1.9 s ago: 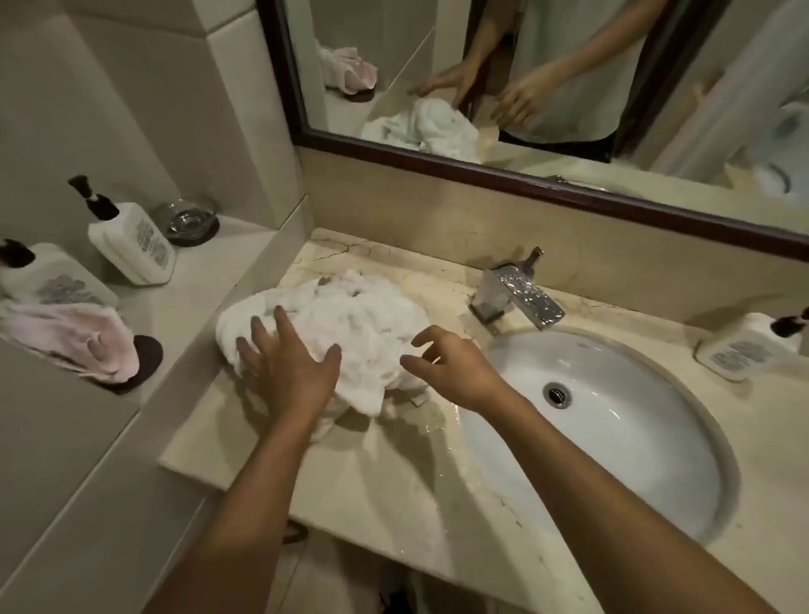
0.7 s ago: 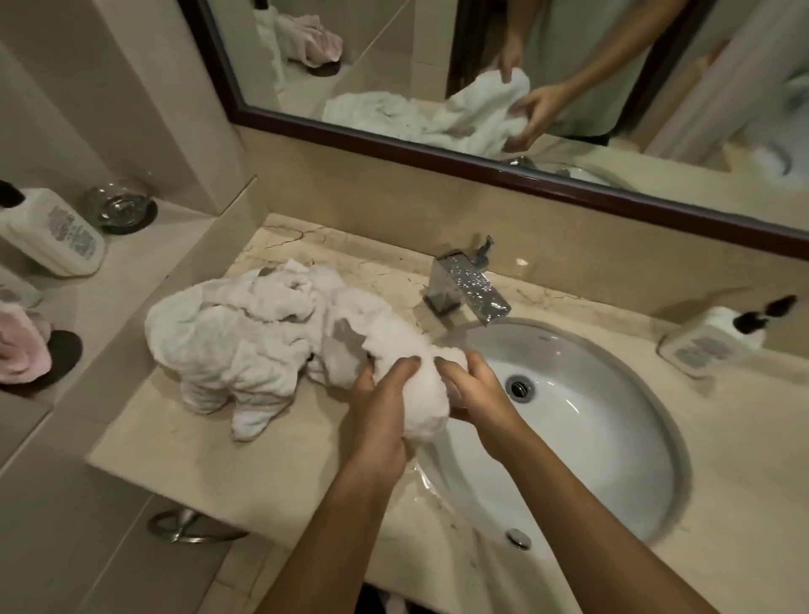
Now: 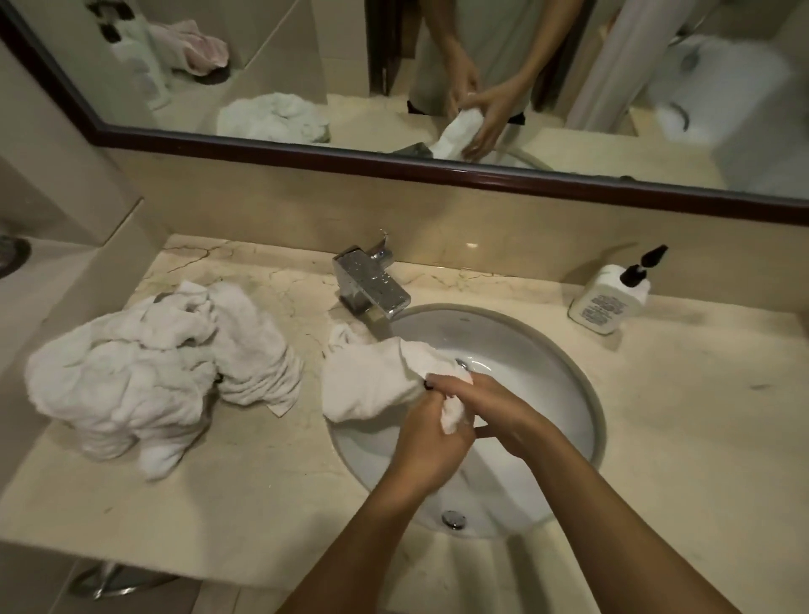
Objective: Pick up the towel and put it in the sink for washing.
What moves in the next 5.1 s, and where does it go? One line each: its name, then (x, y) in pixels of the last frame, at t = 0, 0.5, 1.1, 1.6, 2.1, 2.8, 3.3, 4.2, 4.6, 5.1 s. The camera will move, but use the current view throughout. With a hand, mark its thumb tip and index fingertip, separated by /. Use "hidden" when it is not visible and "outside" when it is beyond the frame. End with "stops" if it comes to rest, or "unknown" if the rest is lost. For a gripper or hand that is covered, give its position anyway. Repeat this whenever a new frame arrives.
small white towel with black logo: (386, 377) (443, 431) (415, 411) (411, 393) (426, 405) (400, 429) (439, 397) (483, 399) (492, 402) (483, 388)
left hand: (467, 419)/(467, 388) (436, 413)/(426, 368) (381, 371)/(374, 375) (382, 360)/(373, 362) (398, 361)/(393, 372) (421, 371)/(426, 391) (388, 354)/(387, 375) (462, 392)/(459, 356) (479, 404)/(475, 390) (455, 372)/(454, 361)
right hand: (426, 379)/(426, 384) (438, 378)/(432, 384) (426, 367)/(435, 379) (417, 282)/(416, 279) (420, 383)/(436, 381) (394, 415)/(414, 413) (496, 340)/(506, 342) (522, 386)/(495, 349) (575, 380)/(546, 362) (566, 350)/(564, 362)

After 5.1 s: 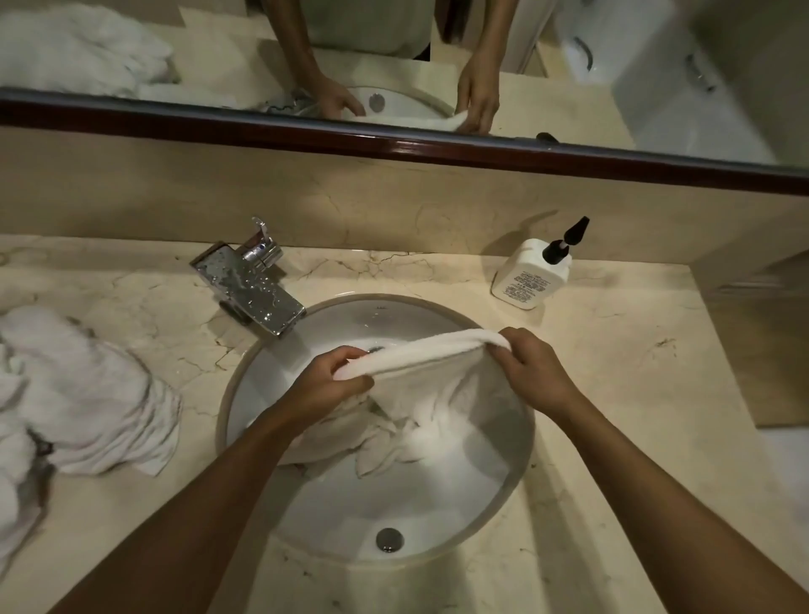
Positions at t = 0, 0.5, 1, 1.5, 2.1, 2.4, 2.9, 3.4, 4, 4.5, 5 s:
small white towel with black logo: (407, 399) (421, 386) (413, 398) (424, 396) (429, 395) (428, 400) (415, 402) (358, 403) (311, 410) (342, 402) (340, 381)
white soap bottle with black pump: (531, 273) (531, 273) (531, 273) (545, 277) (539, 290) (537, 292) (544, 290) stops
left hand: (373, 384)/(372, 367) (387, 349)/(398, 346) (418, 339)/(432, 334) (434, 319)/(456, 328) (448, 314)/(470, 312) (448, 317)/(472, 317) (413, 323)/(430, 322) (348, 381)/(373, 369) (291, 337)/(310, 347) (354, 412)/(360, 383) (343, 375)/(365, 380)
right hand: (492, 342)/(491, 354) (523, 313)/(523, 308) (571, 207)/(576, 201) (585, 221)/(601, 249) (585, 245)/(578, 263) (587, 247)/(578, 266) (545, 313)/(508, 323) (383, 326)/(334, 361) (333, 400)/(344, 408) (346, 386)/(334, 388) (341, 375)/(360, 357)

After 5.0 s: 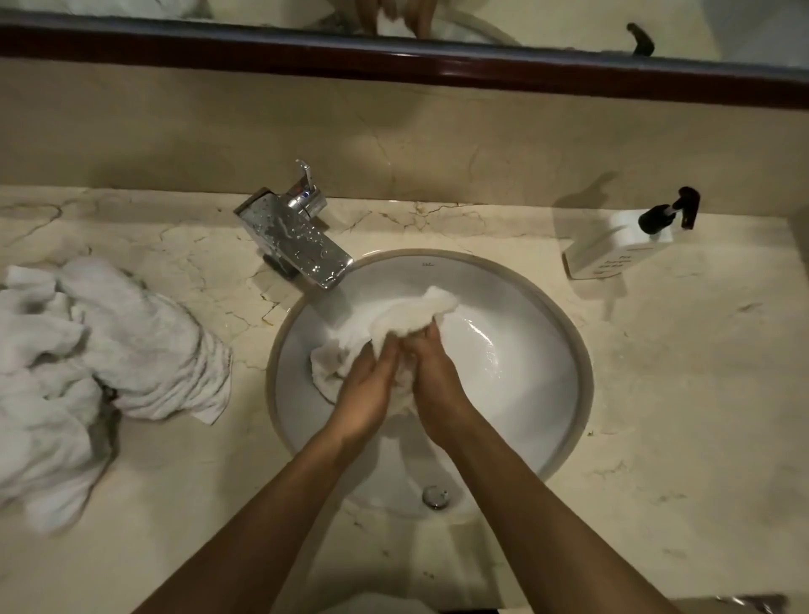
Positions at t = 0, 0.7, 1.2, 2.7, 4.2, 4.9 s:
small white towel with black logo: (389, 339) (372, 362) (396, 377) (392, 348) (391, 340) (460, 345)
left hand: (394, 332)/(415, 339) (361, 332)/(379, 342) (367, 400)/(374, 371) (381, 325)/(404, 341) (382, 319)/(398, 338) (365, 380)/(341, 373)
right hand: (391, 333)/(408, 316) (376, 332)/(376, 318) (442, 360)/(453, 347) (378, 354)/(361, 353) (387, 345)/(369, 348) (566, 276)/(551, 279)

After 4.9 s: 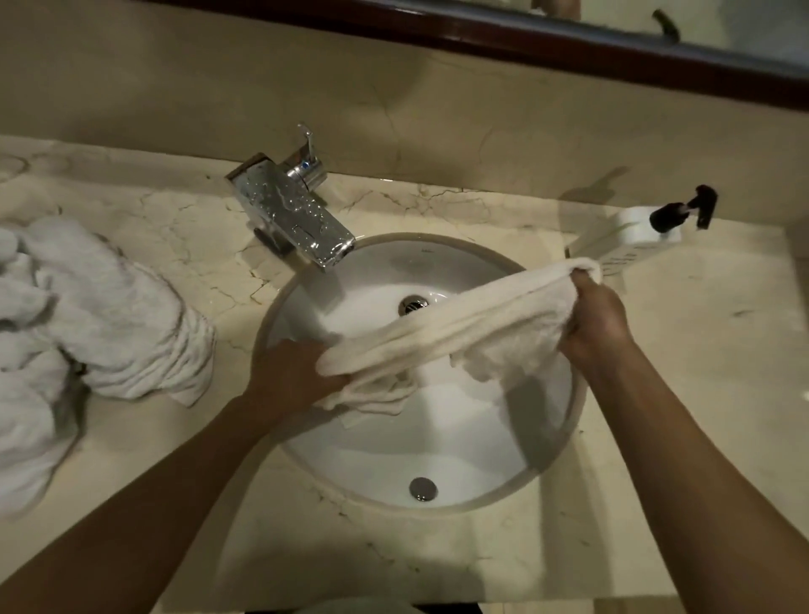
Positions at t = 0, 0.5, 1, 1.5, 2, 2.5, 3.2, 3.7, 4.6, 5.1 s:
small white towel with black logo: (458, 335) (389, 348) (367, 328) (384, 345) (372, 322) (383, 355) (398, 350) (389, 352) (385, 365) (377, 338)
left hand: (356, 366)/(331, 358) (412, 339)/(422, 348) (377, 308)/(385, 325) (383, 379)/(369, 377) (367, 333)/(383, 338) (398, 351)/(405, 365) (406, 344)/(387, 356) (387, 361)/(401, 354) (327, 343)/(347, 346) (381, 355)/(392, 337)
right hand: (570, 269)/(554, 272) (401, 324)/(381, 335) (378, 331)/(365, 338) (447, 295)/(425, 304) (343, 341)/(330, 337) (409, 321)/(388, 332) (402, 353)/(388, 354) (405, 334)/(378, 341) (467, 312)/(449, 320) (386, 344)/(359, 341)

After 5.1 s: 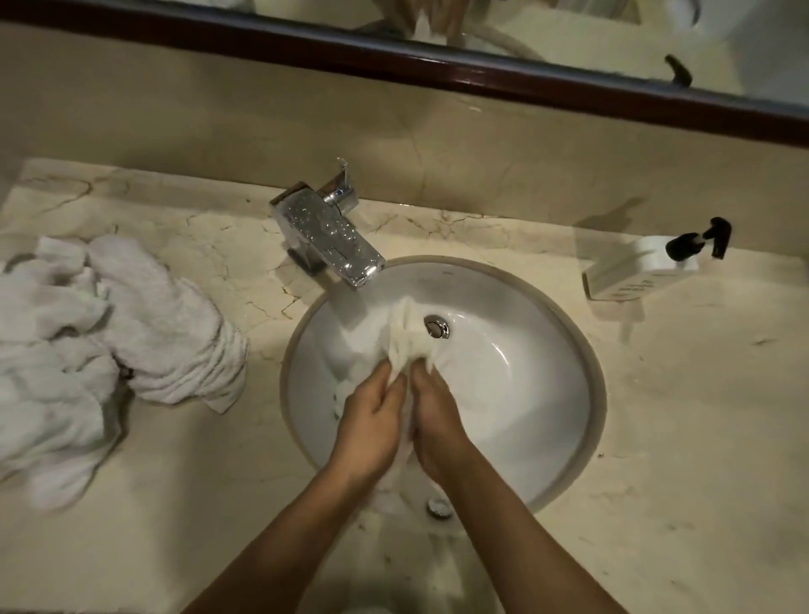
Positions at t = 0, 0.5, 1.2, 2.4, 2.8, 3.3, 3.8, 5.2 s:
small white towel with black logo: (402, 354) (389, 366) (414, 389) (367, 374) (381, 384) (395, 378) (394, 362) (386, 348)
left hand: (406, 370)/(416, 354) (394, 391)/(408, 370) (341, 401)/(340, 381) (393, 375)/(397, 386) (356, 355)/(356, 357) (364, 325)/(373, 338) (366, 300)/(363, 315) (371, 290)/(381, 292)
right hand: (409, 360)/(384, 356) (412, 350)/(395, 346) (506, 367)/(501, 352) (391, 336)/(359, 356) (398, 225)/(409, 240) (342, 157)/(348, 169) (423, 195)/(416, 214) (398, 298)/(378, 318)

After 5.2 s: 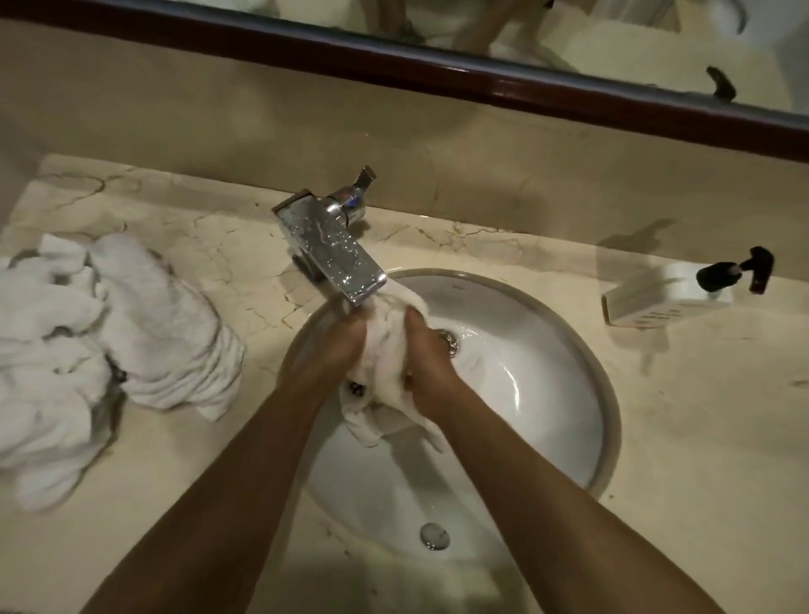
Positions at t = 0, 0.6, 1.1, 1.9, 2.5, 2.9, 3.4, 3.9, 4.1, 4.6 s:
small white towel with black logo: (387, 365) (380, 397) (356, 399) (392, 365) (406, 374) (372, 409) (385, 398) (371, 410) (392, 370) (403, 388)
right hand: (402, 314)/(380, 332) (366, 307)/(348, 308) (347, 315)/(331, 310) (416, 286)/(414, 323) (533, 306)/(502, 308) (378, 315)/(353, 327) (381, 291)/(362, 313) (365, 325)/(357, 339) (400, 306)/(380, 321) (425, 393)/(446, 361)

